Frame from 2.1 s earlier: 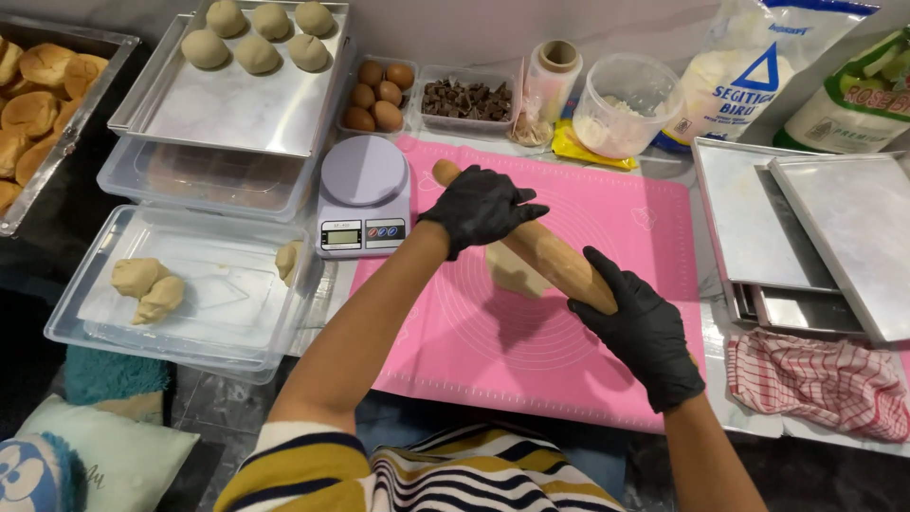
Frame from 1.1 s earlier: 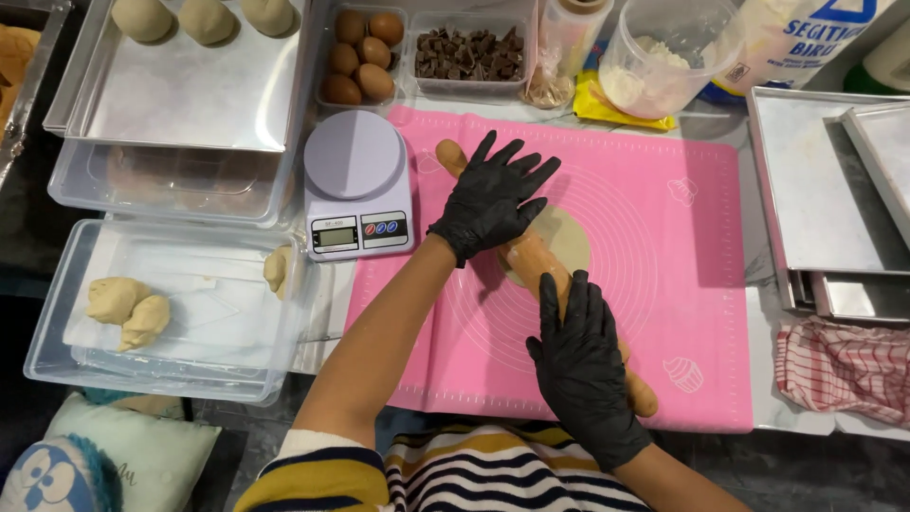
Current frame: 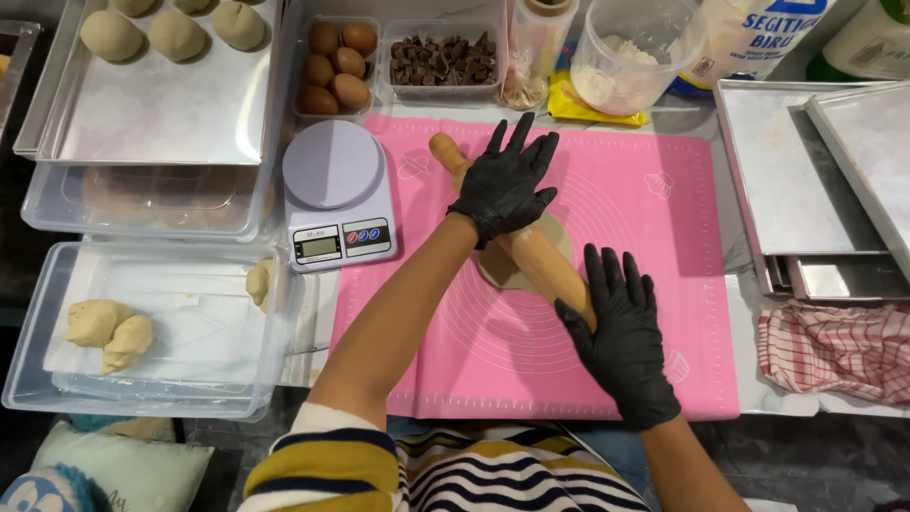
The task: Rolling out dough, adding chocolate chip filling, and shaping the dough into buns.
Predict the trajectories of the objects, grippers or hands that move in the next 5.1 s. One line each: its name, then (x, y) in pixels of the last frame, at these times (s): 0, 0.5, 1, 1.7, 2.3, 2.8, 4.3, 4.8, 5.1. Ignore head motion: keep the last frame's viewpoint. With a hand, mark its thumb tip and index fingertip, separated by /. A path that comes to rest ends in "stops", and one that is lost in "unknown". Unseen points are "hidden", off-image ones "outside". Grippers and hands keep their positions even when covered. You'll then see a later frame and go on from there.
wooden rolling pin: (542, 260) (520, 272) (568, 248) (517, 259) (577, 249) (515, 256) (528, 244) (508, 230) (502, 203)
left hand: (552, 191)/(554, 135) (522, 200)/(539, 163) (532, 132)/(567, 136) (513, 196)/(522, 169) (636, 202)/(621, 190) (519, 220)/(537, 179) (474, 275)/(509, 214) (495, 260)/(489, 199) (494, 194)/(481, 167)
right hand: (558, 310)/(588, 249) (509, 349)/(542, 280) (593, 312)/(606, 251) (510, 358)/(508, 304) (572, 349)/(612, 259) (461, 390)/(467, 310) (606, 250)/(559, 199) (546, 206)/(532, 195) (516, 147)/(532, 154)

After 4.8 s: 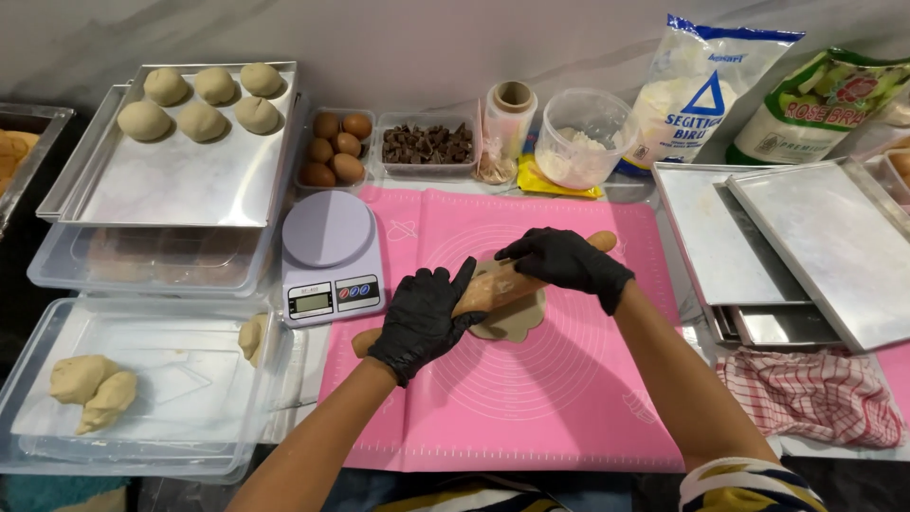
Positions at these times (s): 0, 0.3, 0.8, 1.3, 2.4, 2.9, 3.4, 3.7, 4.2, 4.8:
wooden rolling pin: (488, 290) (482, 269) (508, 299) (526, 319) (496, 319) (513, 356) (644, 307) (661, 292) (676, 297) (676, 297)
flattened piece of dough: (506, 299) (506, 299) (506, 299) (506, 299) (506, 299) (506, 299) (506, 299) (506, 301) (509, 308) (485, 277)
left hand: (477, 318)/(470, 262) (474, 258)/(462, 236) (514, 335)/(518, 280) (494, 359)/(500, 296) (503, 325)/(494, 267) (494, 386)/(508, 335) (481, 277)/(467, 248) (497, 280)/(479, 257) (517, 284)/(514, 275) (436, 200)/(494, 200)
right hand: (520, 269)/(508, 260) (493, 219)/(507, 226) (536, 255)/(521, 231) (562, 299)/(560, 277) (506, 268)/(501, 223) (557, 382)/(546, 323) (644, 375)/(680, 343) (655, 347)/(679, 301) (558, 329)/(570, 279) (487, 250)/(488, 230)

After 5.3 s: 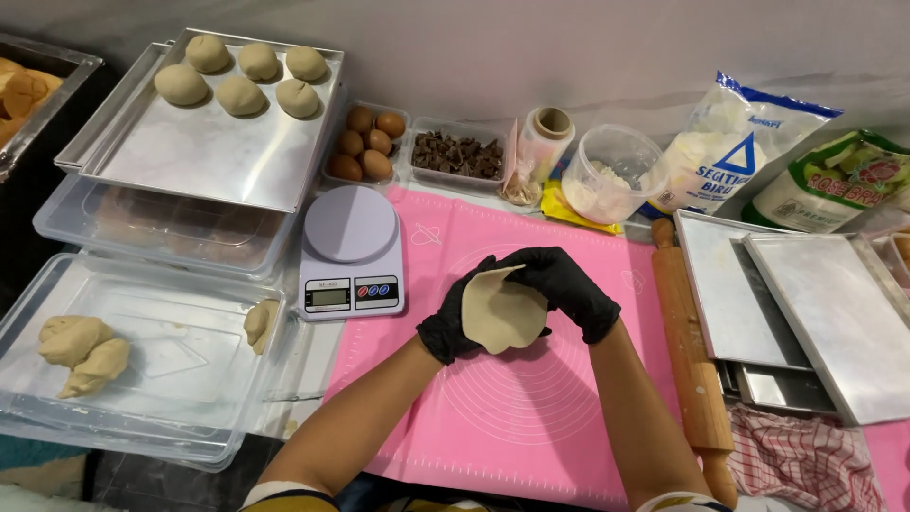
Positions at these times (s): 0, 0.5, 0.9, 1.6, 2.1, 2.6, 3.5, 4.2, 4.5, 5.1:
flattened piece of dough: (503, 309) (490, 293) (463, 268) (449, 257) (455, 260) (467, 269) (470, 270) (462, 268) stops
left hand: (486, 239)/(538, 254) (489, 236)/(525, 245) (457, 228)/(505, 219) (438, 220)/(480, 201) (442, 225)/(482, 205) (447, 227)/(488, 217) (445, 223)/(490, 217) (448, 222)/(488, 214) (460, 224)/(500, 219) (479, 236)/(521, 237)
right hand: (507, 276)/(500, 265) (521, 234)/(518, 217) (470, 158)/(471, 150) (472, 260)/(466, 248) (461, 153)/(458, 145) (458, 150)/(453, 145) (449, 160)/(459, 157) (469, 262)/(449, 248) (466, 265)/(455, 251) (469, 277)/(460, 257)

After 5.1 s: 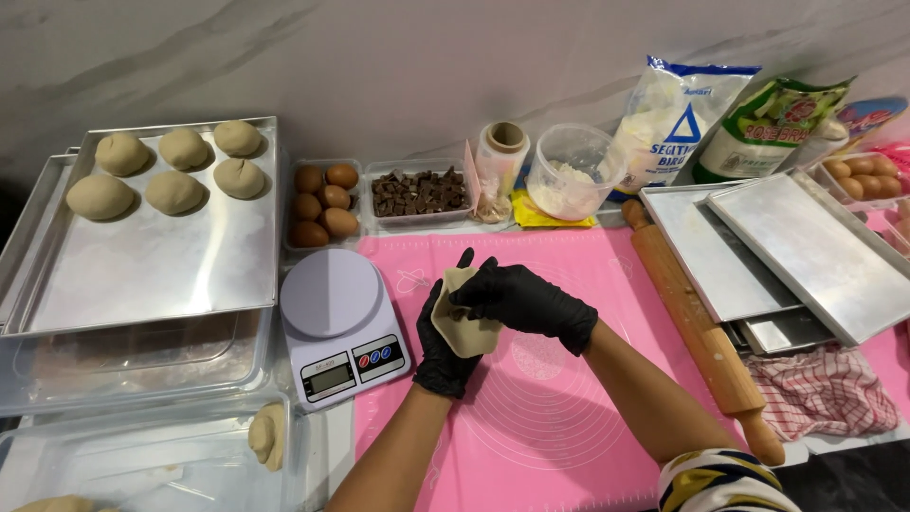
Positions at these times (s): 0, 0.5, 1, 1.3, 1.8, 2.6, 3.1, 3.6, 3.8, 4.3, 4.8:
flattened piece of dough: (465, 314) (477, 307) (482, 313) (496, 326) (503, 339) (521, 309) (509, 305) (519, 305) (522, 308) (526, 306) (530, 311)
pinch of small chocolate pieces: (459, 313) (469, 313) (475, 318) (491, 326) (504, 336) hidden hidden hidden hidden hidden hidden
left hand: (472, 274)/(513, 264) (476, 275)/(515, 265) (483, 276)/(518, 266) (493, 283)/(528, 274) (508, 289)/(540, 281) (485, 280)/(525, 278) (536, 315)/(506, 280) (532, 303)/(517, 281) (542, 306)/(523, 282) (530, 306)/(523, 286) (527, 313)/(521, 296)
right hand: (469, 315)/(455, 299) (541, 278)/(526, 271) (509, 308)/(500, 308) (514, 306)/(504, 309) (521, 315)/(523, 307) (542, 289)/(543, 270) (531, 296)/(534, 275) (535, 298)/(535, 276) (537, 303)/(538, 287) (540, 301)/(541, 289) (537, 299)/(533, 287)

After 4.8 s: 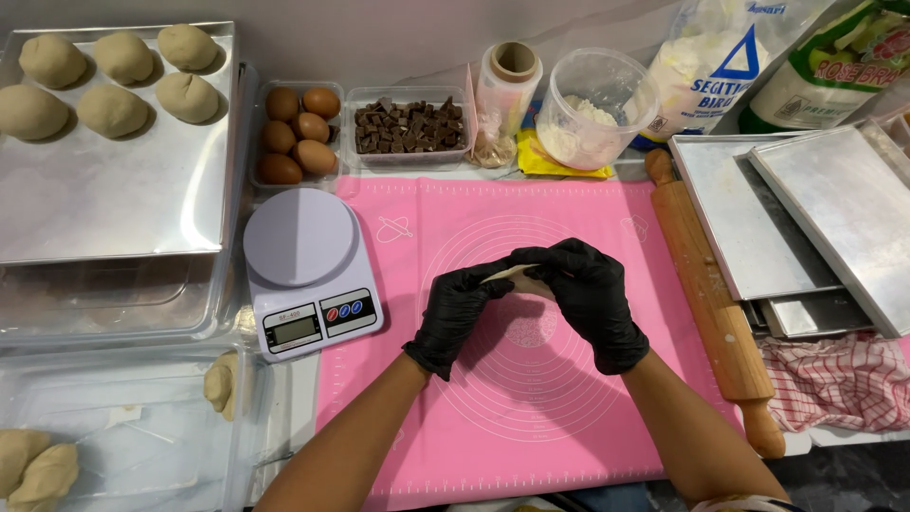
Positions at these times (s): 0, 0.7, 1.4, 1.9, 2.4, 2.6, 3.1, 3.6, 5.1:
flattened piece of dough: (520, 279) (508, 276) (486, 258) (479, 253) (478, 255) (486, 266) (526, 259) (537, 273) (533, 271)
left hand: (517, 281)/(512, 261) (522, 279)/(516, 240) (518, 279)/(514, 241) (508, 276)/(503, 237) (505, 276)/(497, 237) (509, 271)/(502, 232) (544, 264)/(531, 218) (541, 276)/(535, 258) (525, 282)/(519, 259)
right hand: (530, 266)/(526, 253) (529, 255)/(537, 212) (524, 268)/(533, 247) (523, 267)/(531, 246) (523, 274)/(528, 248) (528, 266)/(535, 248) (558, 246)/(564, 232) (542, 274)/(542, 263) (530, 271)/(529, 253)

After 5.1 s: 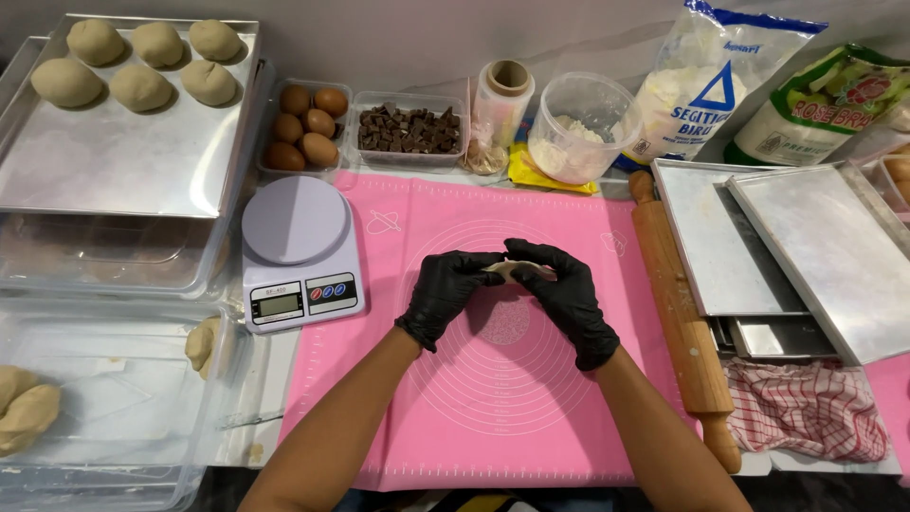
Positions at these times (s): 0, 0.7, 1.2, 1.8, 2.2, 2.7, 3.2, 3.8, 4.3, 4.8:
flattened piece of dough: (512, 270) (514, 267) (518, 271) (518, 279) (515, 275) (521, 304) (467, 240) (474, 239) (479, 238) (488, 245)
left hand: (503, 280)/(499, 257) (500, 264)/(493, 248) (501, 269)/(501, 260) (498, 270)/(495, 256) (499, 267)/(496, 248) (493, 248)/(521, 291) (477, 236)/(478, 223) (508, 254)/(489, 219) (515, 267)/(491, 225) (521, 274)/(495, 232)
right hand: (509, 269)/(509, 253) (507, 268)/(510, 252) (515, 271)/(520, 259) (500, 285)/(504, 253) (511, 270)/(513, 255) (520, 290)/(521, 279) (520, 268)/(534, 248) (508, 279)/(514, 264) (512, 277)/(524, 258) (512, 280)/(527, 262)

